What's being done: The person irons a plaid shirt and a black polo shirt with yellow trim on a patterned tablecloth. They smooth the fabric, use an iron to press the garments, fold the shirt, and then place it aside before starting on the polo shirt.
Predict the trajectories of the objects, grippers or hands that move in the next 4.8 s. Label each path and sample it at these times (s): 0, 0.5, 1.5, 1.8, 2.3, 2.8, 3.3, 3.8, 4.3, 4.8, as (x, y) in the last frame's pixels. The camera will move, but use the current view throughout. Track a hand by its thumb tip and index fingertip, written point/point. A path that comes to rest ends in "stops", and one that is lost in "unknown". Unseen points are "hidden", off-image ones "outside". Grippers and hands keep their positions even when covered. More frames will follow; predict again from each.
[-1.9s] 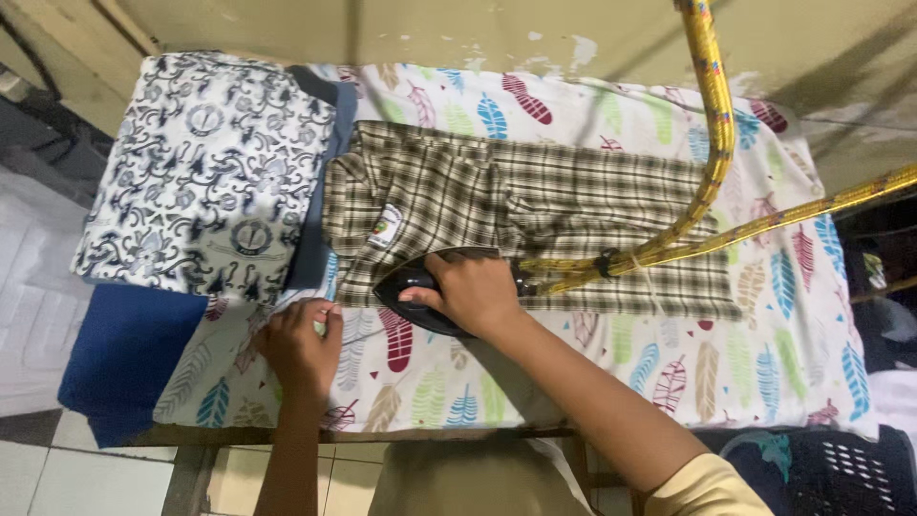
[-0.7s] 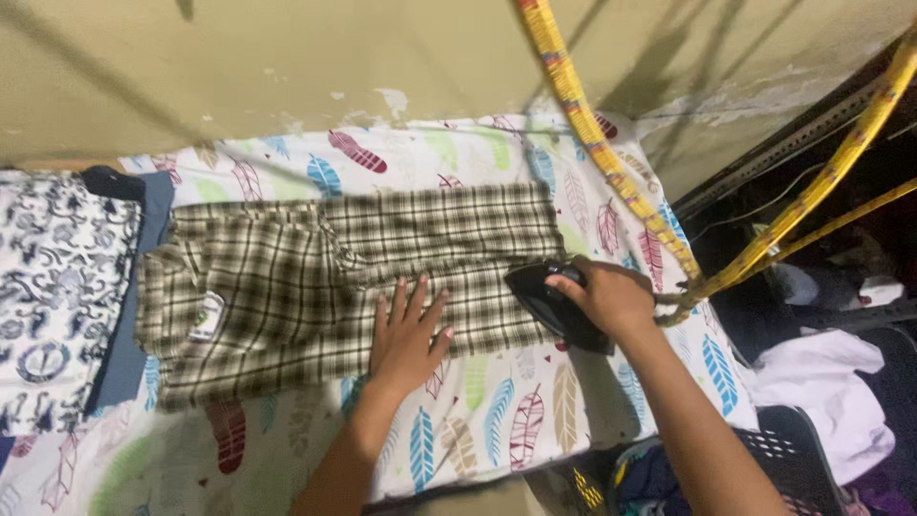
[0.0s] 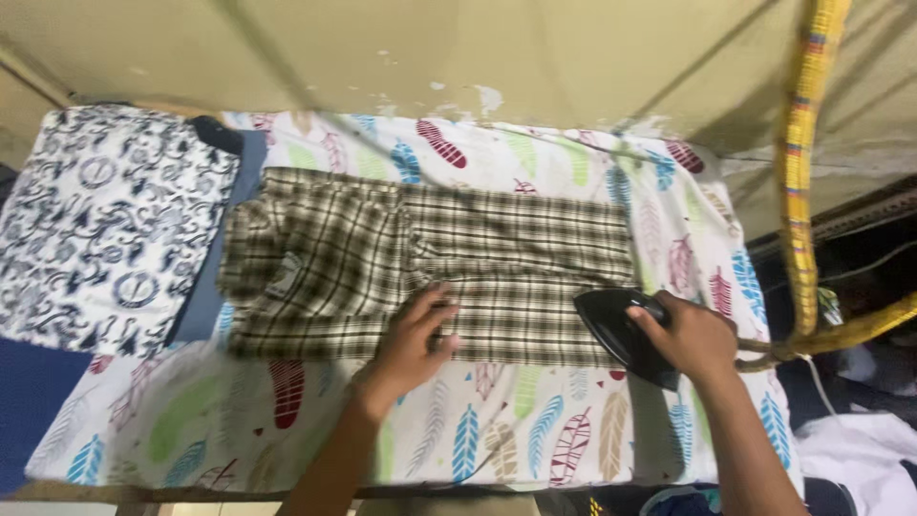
black steam iron: (633, 333) (570, 334) (343, 319) (509, 326) (607, 335) (605, 335) (607, 331) (608, 333) (589, 337) (384, 284)
brown plaid shirt: (430, 272) (430, 272) (430, 272) (430, 272) (430, 272) (436, 272) (435, 278) (436, 269) (456, 273) (456, 273)
left hand: (455, 337)/(453, 307) (268, 313)/(289, 310) (274, 311)/(280, 287) (306, 322)/(299, 299) (309, 273)/(301, 261) (355, 223)/(367, 198) (351, 257)/(350, 256) (339, 330)/(346, 307) (375, 316)/(373, 278) (303, 323)/(301, 293)
right hand: (631, 313)/(655, 312) (566, 324)/(593, 311) (298, 329)/(346, 305) (489, 321)/(523, 300) (606, 325)/(631, 306) (604, 324)/(631, 310) (604, 324)/(631, 309) (607, 323)/(633, 314) (584, 331)/(610, 311) (358, 290)/(393, 260)

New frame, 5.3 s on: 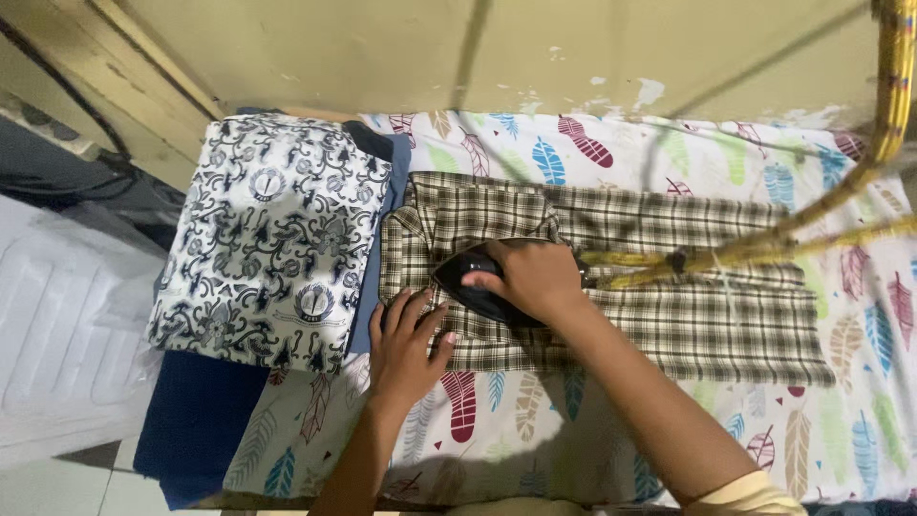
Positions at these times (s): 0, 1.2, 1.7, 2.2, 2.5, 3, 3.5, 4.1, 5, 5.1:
black steam iron: (499, 281) (622, 362) (707, 335) (772, 230) (835, 207) (843, 198) (860, 204) stops
brown plaid shirt: (595, 278) (595, 278) (595, 278) (595, 278) (595, 278) (595, 278) (595, 278) (598, 287) (560, 283) (549, 284)
left hand: (447, 338)/(442, 309) (435, 325)/(437, 309) (571, 294)/(572, 273) (668, 291)/(660, 258) (679, 289)/(672, 256) (750, 372)/(746, 340) (805, 382)/(807, 364) (834, 348)/(829, 343) (646, 212)/(671, 187) (602, 212)/(635, 186)
right hand: (465, 281)/(496, 254) (605, 378)/(632, 346) (717, 317)/(737, 292) (790, 201)/(816, 195) (857, 166)/(890, 174) (870, 157)/(901, 164) (886, 246)/outside (828, 315)/(803, 287) (724, 229)/(699, 191) (671, 231)/(657, 193)

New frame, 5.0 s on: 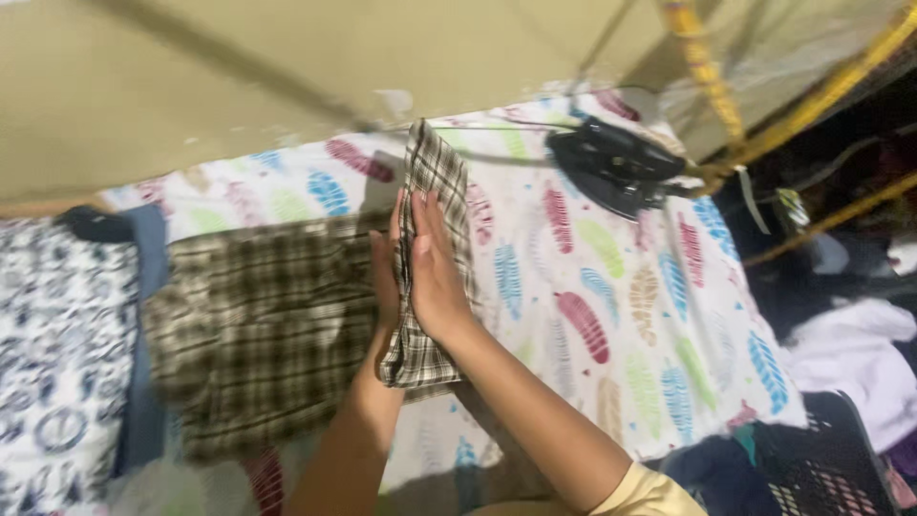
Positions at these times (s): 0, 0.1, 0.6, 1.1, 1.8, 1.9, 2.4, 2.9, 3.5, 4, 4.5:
brown plaid shirt: (337, 318) (331, 321) (320, 314) (313, 326) (293, 324) (294, 321) (341, 324) (409, 345) (400, 343) stops
left hand: (372, 233)/(407, 195) (329, 244)/(371, 203) (154, 302)/(218, 266) (76, 295)/(128, 268) (251, 450)/(264, 391) (236, 459)/(253, 400) (313, 440)/(327, 399) (348, 363)/(345, 328) (360, 307)/(337, 269) (358, 308)/(339, 272) (429, 322)/(424, 276)
right hand: (422, 241)/(420, 197) (374, 255)/(380, 210) (177, 325)/(206, 262) (132, 384)/(153, 332) (388, 351)/(422, 311) (382, 336)/(411, 314) (437, 343)/(462, 351) (481, 309)/(492, 283) (421, 286)/(441, 235) (486, 381)/(514, 325) (516, 400)/(519, 364)

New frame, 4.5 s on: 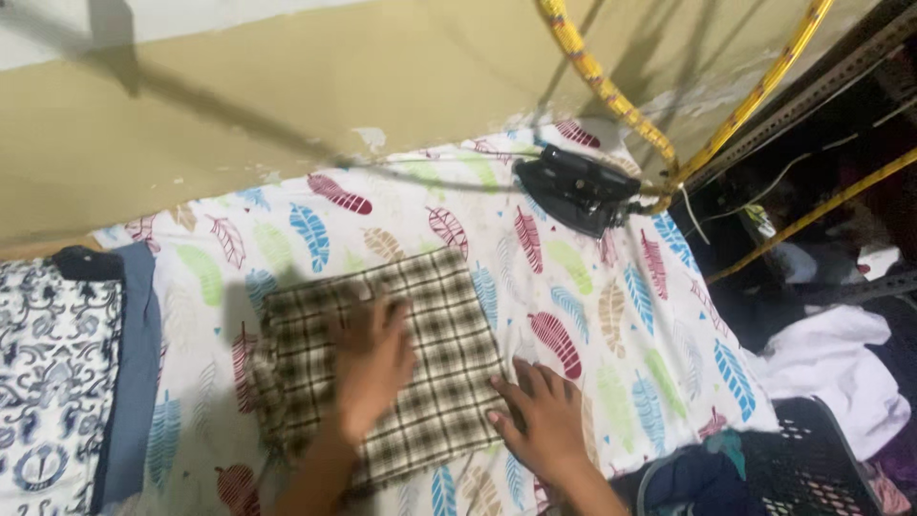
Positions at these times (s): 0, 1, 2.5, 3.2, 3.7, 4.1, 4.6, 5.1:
black steam iron: (579, 189) (508, 228) (400, 281) (322, 295) (441, 256) (433, 249) (434, 256) (418, 342)
left hand: (409, 339)/(404, 295) (512, 396)/(508, 367) (385, 441)/(374, 387) (390, 446)/(377, 394) (391, 451)/(377, 396) (459, 458)/(463, 433) (360, 356)/(352, 328) (316, 367)/(309, 331)
right hand: (496, 413)/(499, 377) (494, 215)/(502, 192) (367, 288)/(377, 254) (265, 296)/(312, 267) (404, 234)/(439, 222) (395, 226)/(438, 218) (410, 246)/(430, 228) (387, 366)/(412, 326)

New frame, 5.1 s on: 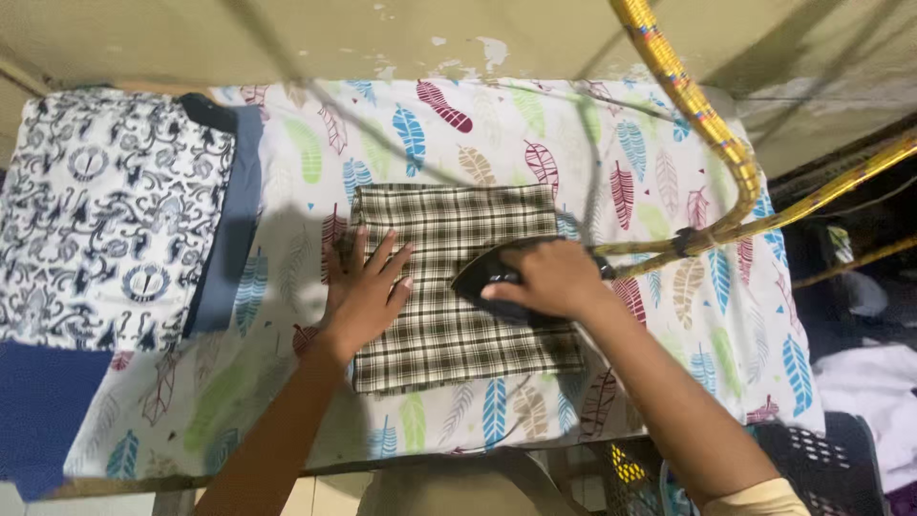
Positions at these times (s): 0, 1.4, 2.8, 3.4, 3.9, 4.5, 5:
black steam iron: (519, 281) (560, 332) (639, 163) stops
brown plaid shirt: (461, 287) (461, 287) (461, 287) (478, 292) (483, 242) (458, 238) (462, 250)
left hand: (408, 283)/(405, 248) (403, 271)/(404, 241) (425, 315)/(426, 302) (434, 318)/(430, 295) (427, 255)/(439, 233) (343, 252)/(354, 261) (402, 321)/(380, 292)
right hand: (487, 295)/(508, 266) (542, 317)/(566, 295) (630, 174)/(638, 172) (552, 267)/(561, 258) (518, 192)/(526, 176) (490, 376)/(485, 346) (551, 337)/(546, 312)

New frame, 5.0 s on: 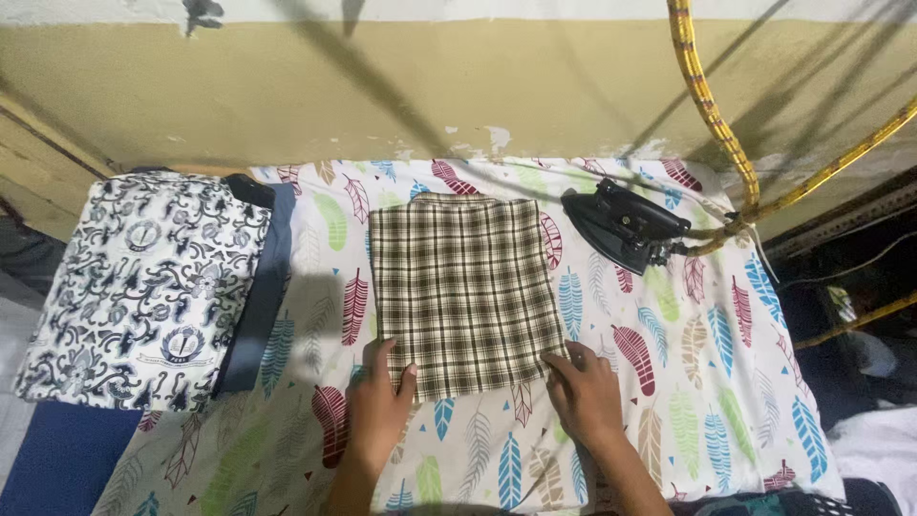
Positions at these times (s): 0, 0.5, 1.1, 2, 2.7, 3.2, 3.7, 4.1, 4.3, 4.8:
black steam iron: (625, 224) (625, 224) (625, 224) (625, 224) (574, 233) (493, 254) (493, 266) (525, 318) (524, 317) (527, 310)
left hand: (410, 367)/(388, 340) (393, 405)/(385, 389) (442, 366)/(428, 328) (411, 275)/(391, 245) (485, 396)/(484, 359) (487, 409)/(486, 373) (491, 418)/(488, 372) (489, 416)/(481, 376) (487, 413)/(481, 376) (482, 404)/(476, 368)
right hand: (554, 381)/(548, 355) (555, 398)/(549, 383) (491, 363)/(498, 324) (554, 229)/(565, 200) (580, 226)/(597, 216) (471, 256)/(498, 236) (474, 259)/(499, 240) (521, 345)/(533, 303) (517, 339)/(534, 302) (512, 330)/(531, 298)

